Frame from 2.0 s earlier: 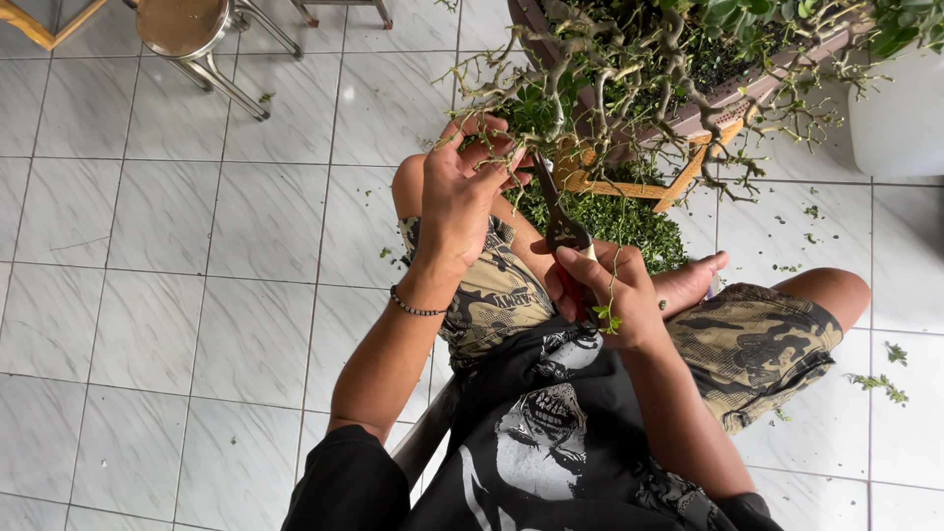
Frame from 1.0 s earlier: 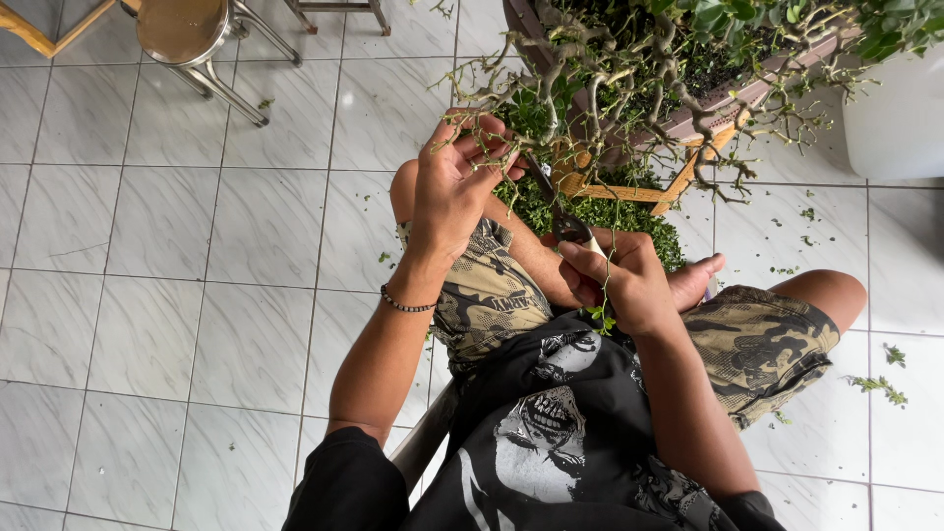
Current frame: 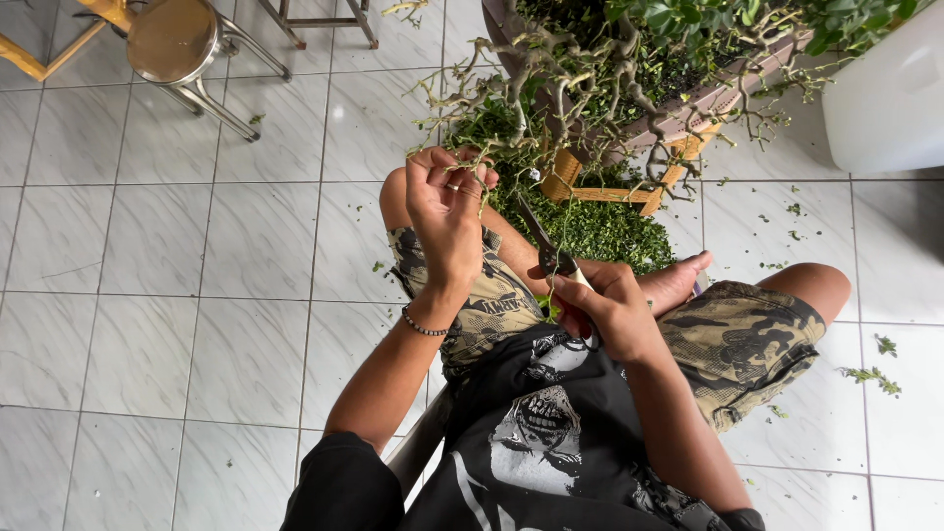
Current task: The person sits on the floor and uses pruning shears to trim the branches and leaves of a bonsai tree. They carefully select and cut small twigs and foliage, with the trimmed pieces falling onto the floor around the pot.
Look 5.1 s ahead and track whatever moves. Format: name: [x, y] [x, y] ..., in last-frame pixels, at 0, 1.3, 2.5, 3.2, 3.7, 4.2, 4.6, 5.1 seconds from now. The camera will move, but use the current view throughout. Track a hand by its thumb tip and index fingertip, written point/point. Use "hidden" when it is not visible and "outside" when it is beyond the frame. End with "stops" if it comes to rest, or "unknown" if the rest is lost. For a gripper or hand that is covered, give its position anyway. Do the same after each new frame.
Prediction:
pruning shears with red and white handles: [558, 264] [665, 324] [650, 266] [624, 228] [622, 215] stops
left hand: [479, 165]/[455, 164] [547, 176]/[561, 164] [621, 180]/[588, 167] [599, 187]/[563, 180] [591, 187]/[550, 167] [589, 189]/[549, 170] [589, 191]/[553, 174] [587, 190]/[548, 169]
right hand: [549, 276]/[554, 308] [652, 336]/[645, 325] [637, 285]/[644, 262] [611, 248]/[640, 205] [609, 228]/[626, 203] [607, 230]/[625, 202] [607, 231]/[624, 204] [612, 225]/[616, 209]

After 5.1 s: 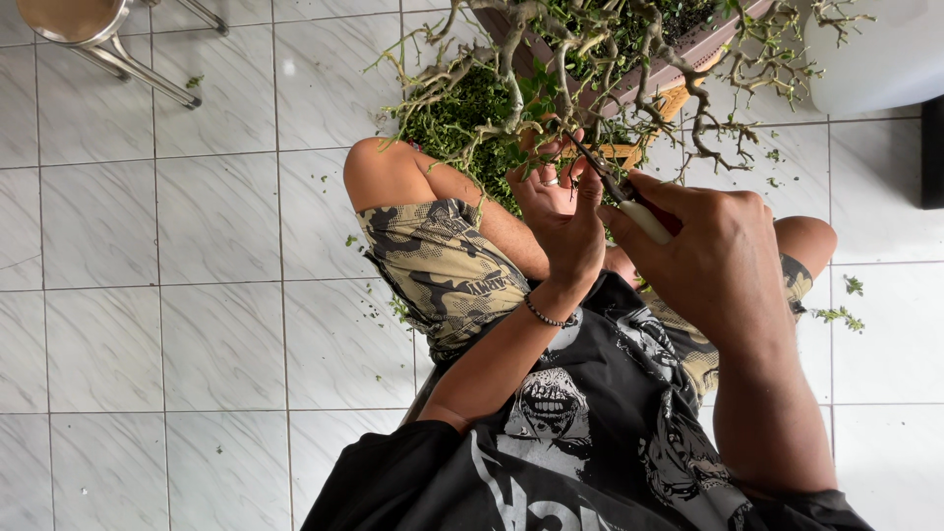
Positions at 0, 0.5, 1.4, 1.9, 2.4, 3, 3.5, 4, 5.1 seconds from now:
pruning shears with red and white handles: [624, 195] [616, 203] [600, 207] [588, 202] [588, 204] [589, 207] [588, 214] [603, 192] [603, 187]
right hand: [621, 211]/[624, 190] [607, 222]/[622, 187] [598, 228]/[627, 175] [579, 221]/[618, 166] [582, 236]/[614, 177] [579, 228]/[590, 189] [584, 237]/[599, 189] [598, 215]/[639, 157] [584, 199]/[615, 215]

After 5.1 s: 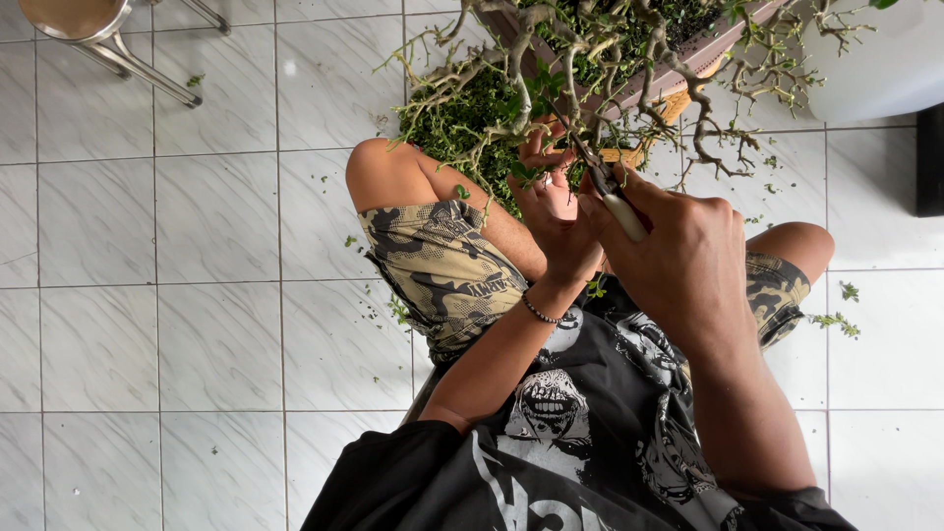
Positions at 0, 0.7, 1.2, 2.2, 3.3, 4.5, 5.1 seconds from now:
pruning shears with red and white handles: [609, 189] [602, 187] [600, 183] [606, 207] [578, 190] [588, 202] [585, 202]
left hand: [587, 176]/[550, 143] [587, 177]/[562, 163] [578, 171]/[551, 148] [592, 180]/[548, 138] [566, 179]/[542, 135] [585, 255]/[538, 154] [586, 192]/[543, 153]
right hand: [590, 200]/[620, 217] [584, 206]/[614, 177] [582, 203]/[610, 166] [602, 203]/[593, 251] [582, 169]/[564, 206] [596, 194]/[572, 220] [584, 202]/[577, 241]

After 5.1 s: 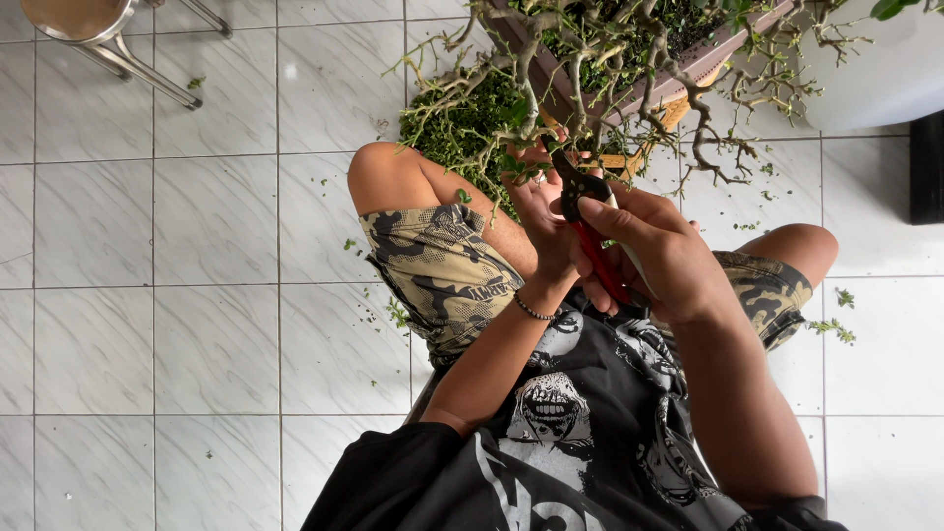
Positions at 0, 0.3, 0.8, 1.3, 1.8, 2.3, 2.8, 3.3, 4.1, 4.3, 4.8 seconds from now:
pruning shears with red and white handles: [587, 207] [589, 202] [591, 200] [571, 215] [578, 212] [606, 233] [589, 252] stops
left hand: [587, 196]/[544, 158] [611, 198]/[529, 143] [597, 194]/[516, 145] [595, 180]/[516, 134] [600, 199]/[516, 145] [590, 177]/[528, 152] [588, 180]/[526, 155] [563, 215]/[529, 155] [563, 227]/[530, 164] [566, 227]/[533, 161] [598, 175]/[537, 157]
right hand: [586, 207]/[579, 245] [583, 208]/[575, 231] [575, 208]/[575, 200] [585, 202]/[557, 239] [588, 199]/[561, 232] [620, 234]/[581, 240] [606, 253]/[572, 267] [610, 236]/[571, 270] [617, 212]/[602, 288] [612, 226]/[576, 265] [574, 271]/[584, 269]

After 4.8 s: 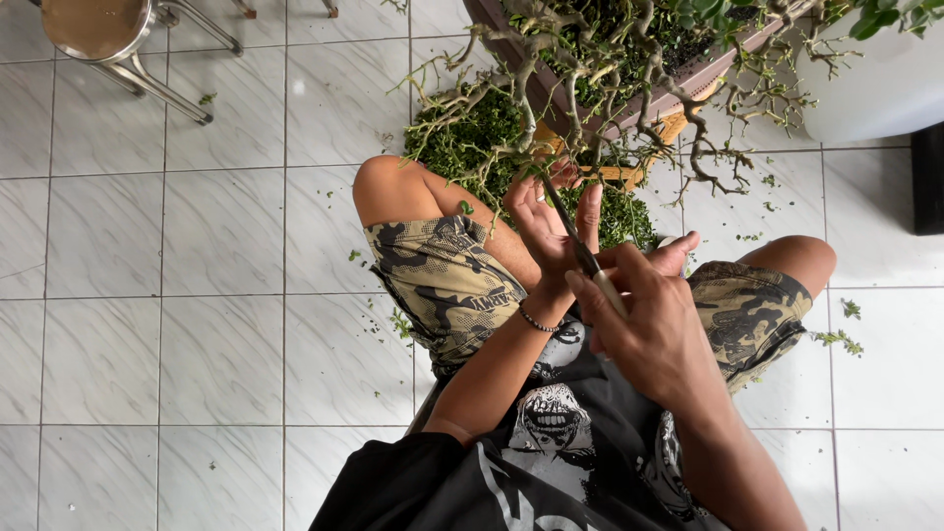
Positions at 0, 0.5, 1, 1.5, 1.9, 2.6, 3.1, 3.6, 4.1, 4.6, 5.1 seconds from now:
pruning shears with red and white handles: [588, 263] [604, 265] [599, 256] [598, 256] [597, 255] [607, 256] [605, 259] [612, 262] [612, 254] [703, 324] [675, 337]
left hand: [596, 188]/[537, 170] [595, 188]/[537, 169] [590, 186]/[539, 169] [592, 187]/[542, 172] [592, 189]/[541, 171] [592, 190]/[542, 169] [591, 188]/[544, 172] [592, 191]/[545, 172] [593, 190]/[545, 174] [577, 189]/[534, 161] [551, 191]/[559, 155]
right hand: [572, 281]/[582, 279] [585, 276]/[605, 267] [575, 265]/[613, 269] [580, 271]/[617, 262] [579, 272]/[616, 262] [591, 274]/[613, 265] [589, 276]/[610, 268] [593, 286]/[629, 260] [591, 277]/[632, 258] [678, 335]/[707, 297] [653, 341]/[684, 331]

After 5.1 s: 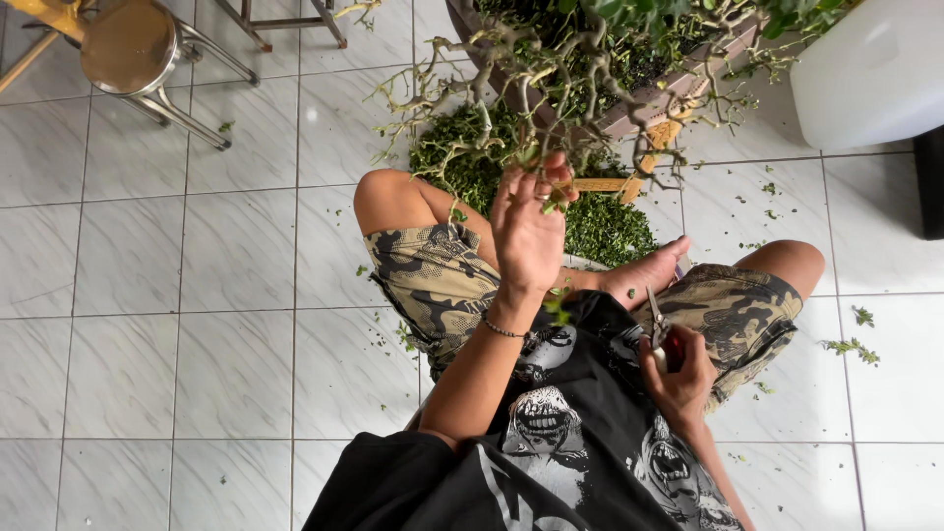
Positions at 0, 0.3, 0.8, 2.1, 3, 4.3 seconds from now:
pruning shears with red and white handles: [662, 336] [667, 336] [665, 334] [655, 338] [641, 353] hidden
bonsai tree in a brown rectangular pot: [600, 59] [600, 59] [600, 59] [609, 48] [605, 49] [642, 23]
left hand: [520, 191]/[528, 159] [510, 211]/[513, 151] [503, 199]/[519, 149] [513, 126]/[509, 107] [604, 175]/[580, 128] [491, 96]/[476, 40]
right hand: [641, 341]/[670, 330] [641, 341]/[673, 330] [640, 342]/[672, 327] [635, 347]/[667, 331] [625, 365]/[652, 338] unknown

